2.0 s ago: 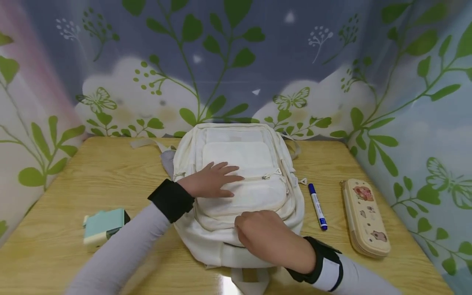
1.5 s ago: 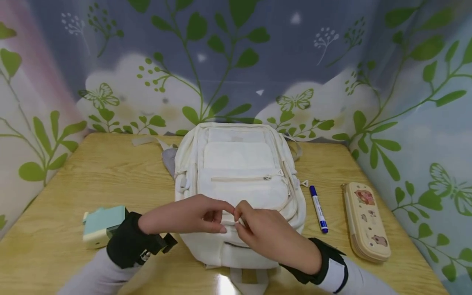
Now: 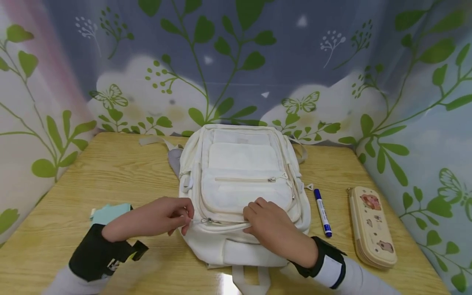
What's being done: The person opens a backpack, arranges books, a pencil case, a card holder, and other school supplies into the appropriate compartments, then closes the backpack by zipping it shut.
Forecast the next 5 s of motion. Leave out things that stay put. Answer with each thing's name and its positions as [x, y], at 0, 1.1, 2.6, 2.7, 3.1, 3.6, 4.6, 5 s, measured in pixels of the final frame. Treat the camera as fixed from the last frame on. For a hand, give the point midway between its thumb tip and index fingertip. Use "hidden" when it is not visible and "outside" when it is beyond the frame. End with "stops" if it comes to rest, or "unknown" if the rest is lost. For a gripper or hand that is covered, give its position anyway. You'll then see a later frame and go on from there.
cream pencil case with stickers: [372, 226] [372, 226] [372, 226] [368, 223] [367, 222] [341, 201] [239, 181] [241, 171]
left hand: [193, 216] [188, 164] [225, 180] [224, 177] [224, 177] [224, 158] [226, 151] [225, 154]

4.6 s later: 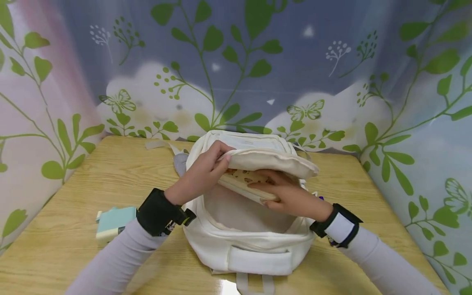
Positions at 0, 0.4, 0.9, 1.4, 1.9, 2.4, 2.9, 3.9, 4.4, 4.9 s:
cream pencil case with stickers: [247, 185] [247, 175] hidden hidden hidden hidden hidden hidden hidden hidden
teal and cream pencil sharpener: [116, 224] [116, 224] [116, 224] [116, 224] [116, 224] [130, 222] [134, 217] [246, 195] hidden hidden
left hand: [232, 156] [232, 159] [230, 162] [232, 168] [214, 189] [145, 212] [146, 215] [243, 191] unknown
right hand: [256, 191] [254, 175] [260, 173] [262, 192] [263, 182] [264, 180] [265, 179] [268, 170] [269, 175] [264, 200]

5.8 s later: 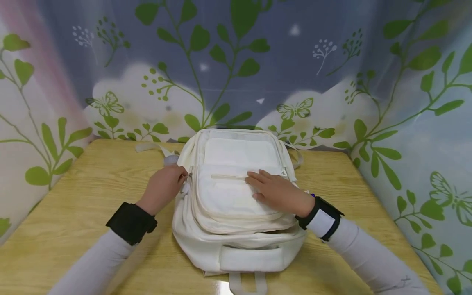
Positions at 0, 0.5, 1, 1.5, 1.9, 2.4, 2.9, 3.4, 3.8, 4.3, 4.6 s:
left hand: [190, 177] [190, 205] [211, 232] [244, 236] [236, 242] [238, 232] [229, 231] [229, 233] [230, 235] [227, 236] [229, 231]
right hand: [251, 186] [250, 186] [249, 186] [248, 190] [241, 239] [249, 249] [278, 233] [303, 205] [294, 174] [289, 166] [286, 177]

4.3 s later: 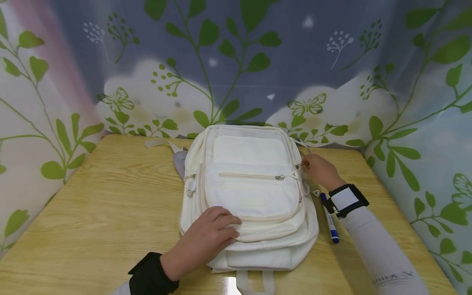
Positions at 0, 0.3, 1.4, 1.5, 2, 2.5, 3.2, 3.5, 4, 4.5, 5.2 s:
left hand: [236, 235] [237, 230] [237, 167] [237, 169] [239, 170] [241, 170] [247, 213] [248, 228] [247, 229] [222, 214] [196, 168]
right hand: [299, 164] [296, 176] [304, 202] [307, 203] [301, 225] [247, 236] [248, 225] [252, 222] [255, 213] stops

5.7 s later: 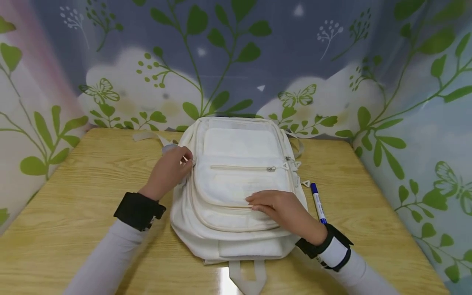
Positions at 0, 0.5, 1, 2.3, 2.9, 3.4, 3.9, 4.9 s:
left hand: [194, 160] [228, 185] [230, 166] [233, 168] [228, 204] [194, 169] [190, 178] [226, 220]
right hand: [251, 203] [254, 189] [306, 181] [259, 185] [287, 201] [249, 206] [244, 210] [227, 215]

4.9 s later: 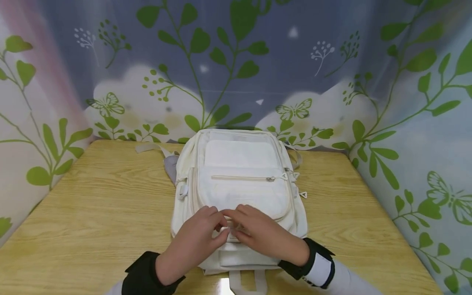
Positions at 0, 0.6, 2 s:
left hand: [226, 228] [216, 215] [214, 201]
right hand: [227, 223] [224, 233] [284, 166]

